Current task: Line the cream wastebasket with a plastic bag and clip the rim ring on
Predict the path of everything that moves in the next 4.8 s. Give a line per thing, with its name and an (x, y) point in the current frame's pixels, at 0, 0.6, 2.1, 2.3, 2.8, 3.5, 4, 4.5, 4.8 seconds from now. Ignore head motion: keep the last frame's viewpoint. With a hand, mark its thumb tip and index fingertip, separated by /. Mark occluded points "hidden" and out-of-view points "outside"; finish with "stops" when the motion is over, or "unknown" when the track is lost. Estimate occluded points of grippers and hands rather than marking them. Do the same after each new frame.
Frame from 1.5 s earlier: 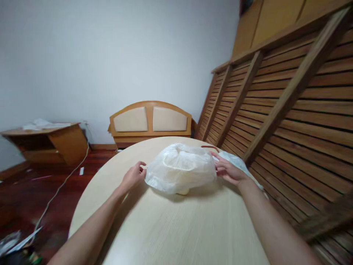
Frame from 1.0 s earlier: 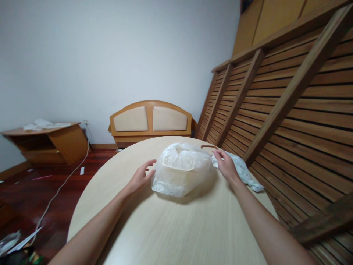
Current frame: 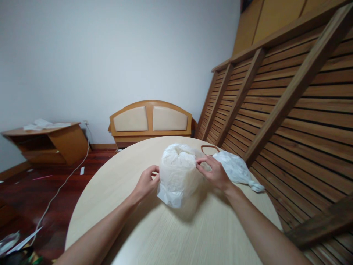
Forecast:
left hand: (160, 175)/(163, 175) (156, 170)/(157, 167) (156, 152)/(159, 147) (165, 152)/(166, 148) (168, 158)/(167, 156) (169, 163)/(171, 155) (161, 158)/(161, 155) (160, 170)/(159, 165) (156, 162)/(157, 158)
right hand: (197, 164)/(196, 164) (197, 173)/(197, 160) (199, 157)/(195, 147) (200, 153)/(197, 146) (198, 157)/(195, 156) (192, 166)/(189, 157) (198, 160)/(194, 157) (194, 166)/(192, 158) (197, 166)/(197, 164)

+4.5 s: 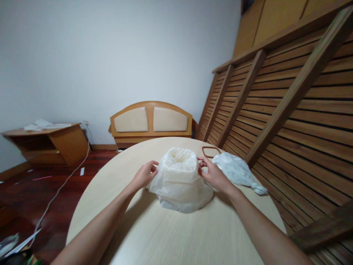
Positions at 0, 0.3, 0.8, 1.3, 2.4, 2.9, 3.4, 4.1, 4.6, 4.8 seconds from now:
white translucent plastic bag: (180, 180) (180, 179) (180, 179) (181, 180) (180, 179) (179, 179) (179, 177) (174, 179) stops
left hand: (161, 172)/(161, 167) (158, 164)/(159, 160) (162, 174)/(161, 173) (167, 183)/(163, 185) (161, 168)/(160, 156) (165, 172)/(169, 170) (172, 185)/(172, 182) (158, 159)/(160, 158) (160, 161)/(161, 158) (162, 163)/(161, 159)
right hand: (196, 168)/(194, 160) (199, 169)/(199, 166) (201, 175)/(201, 178) (201, 174)/(199, 177) (200, 172)/(200, 174) (192, 177)/(190, 174) (194, 179)/(193, 181) (189, 184)/(189, 188) stops

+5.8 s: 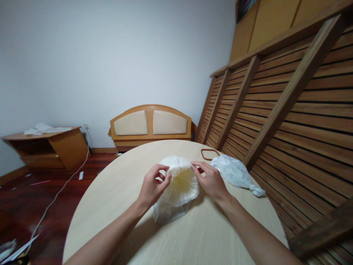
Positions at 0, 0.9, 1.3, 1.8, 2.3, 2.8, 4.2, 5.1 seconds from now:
white translucent plastic bag: (178, 187) (179, 188) (178, 190) (173, 192) (171, 192) (172, 194) (170, 199) (171, 202)
left hand: (172, 175)/(170, 170) (160, 166)/(160, 168) (167, 173)/(166, 162) (163, 170)/(164, 169) (159, 167)/(161, 165) (160, 169)/(162, 166) (164, 170)/(165, 168) (164, 169)/(165, 169)
right hand: (193, 167)/(190, 165) (196, 164)/(193, 162) (193, 166)/(189, 163) (184, 176)/(182, 161) (192, 172)/(185, 168) (195, 172)/(191, 166) (173, 189)/(169, 187) (168, 180)/(164, 178)

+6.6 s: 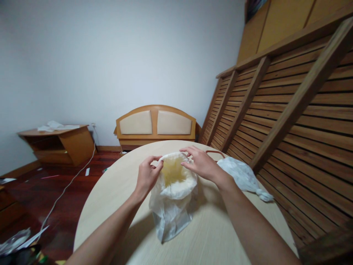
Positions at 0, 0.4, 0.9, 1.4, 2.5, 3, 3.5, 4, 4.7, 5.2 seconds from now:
white translucent plastic bag: (174, 193) (174, 192) (175, 195) (174, 194) (179, 197) (180, 194) (179, 188) (180, 187) (179, 186) (180, 184)
left hand: (163, 160)/(163, 160) (164, 161)/(166, 159) (167, 166)/(171, 161) (164, 163)/(166, 159) (167, 174)/(163, 155) (174, 195)/(166, 158) (165, 201)/(164, 163) (179, 185)/(157, 155) (179, 181)/(158, 156) (166, 168)/(171, 161)
right hand: (183, 162)/(179, 152) (185, 160)/(177, 153) (180, 164)/(174, 162) (179, 163)/(176, 149) (185, 151)/(185, 161) (189, 150)/(186, 144) (187, 193)/(197, 157) (183, 192)/(197, 156) (181, 183)/(196, 155) (189, 173)/(194, 152)

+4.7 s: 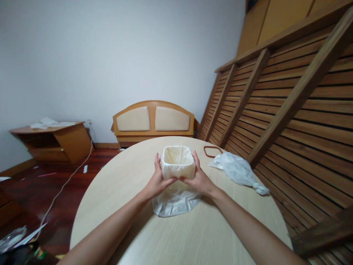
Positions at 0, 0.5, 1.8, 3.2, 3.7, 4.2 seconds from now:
white translucent plastic bag: (178, 182) (178, 180) (179, 183) (183, 188) stops
small cream wastebasket: (178, 173) (178, 172) (175, 177) (179, 180) stops
left hand: (178, 177)/(156, 152) (164, 165)/(169, 157) (173, 174)/(175, 168) (180, 177)/(179, 176) (178, 175)/(179, 173) (177, 176)/(177, 175)
right hand: (179, 179)/(194, 150) (188, 169)/(193, 148) (183, 177)/(181, 167) (193, 165)/(189, 165) (187, 169)/(188, 169) (192, 164)/(192, 166)

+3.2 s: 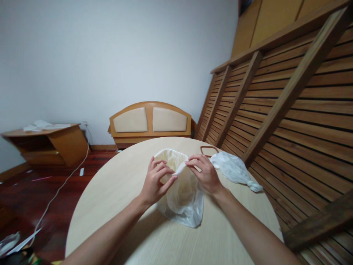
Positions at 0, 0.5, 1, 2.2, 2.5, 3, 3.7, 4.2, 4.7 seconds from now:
left hand: (175, 176)/(175, 175) (174, 175)/(175, 173) (173, 175)/(173, 175) (172, 174)/(173, 172) (172, 173)/(174, 171) (171, 173)/(173, 171) (171, 173)/(178, 169) (169, 174)/(171, 175) (160, 172)/(162, 170)
right hand: (189, 164)/(185, 164) (183, 169)/(184, 169) (188, 163)/(188, 165) (185, 168)/(184, 170) (177, 174)/(177, 173) (187, 168)/(187, 170) (185, 174)/(184, 173) (180, 174)/(179, 162) (179, 174)/(177, 164)

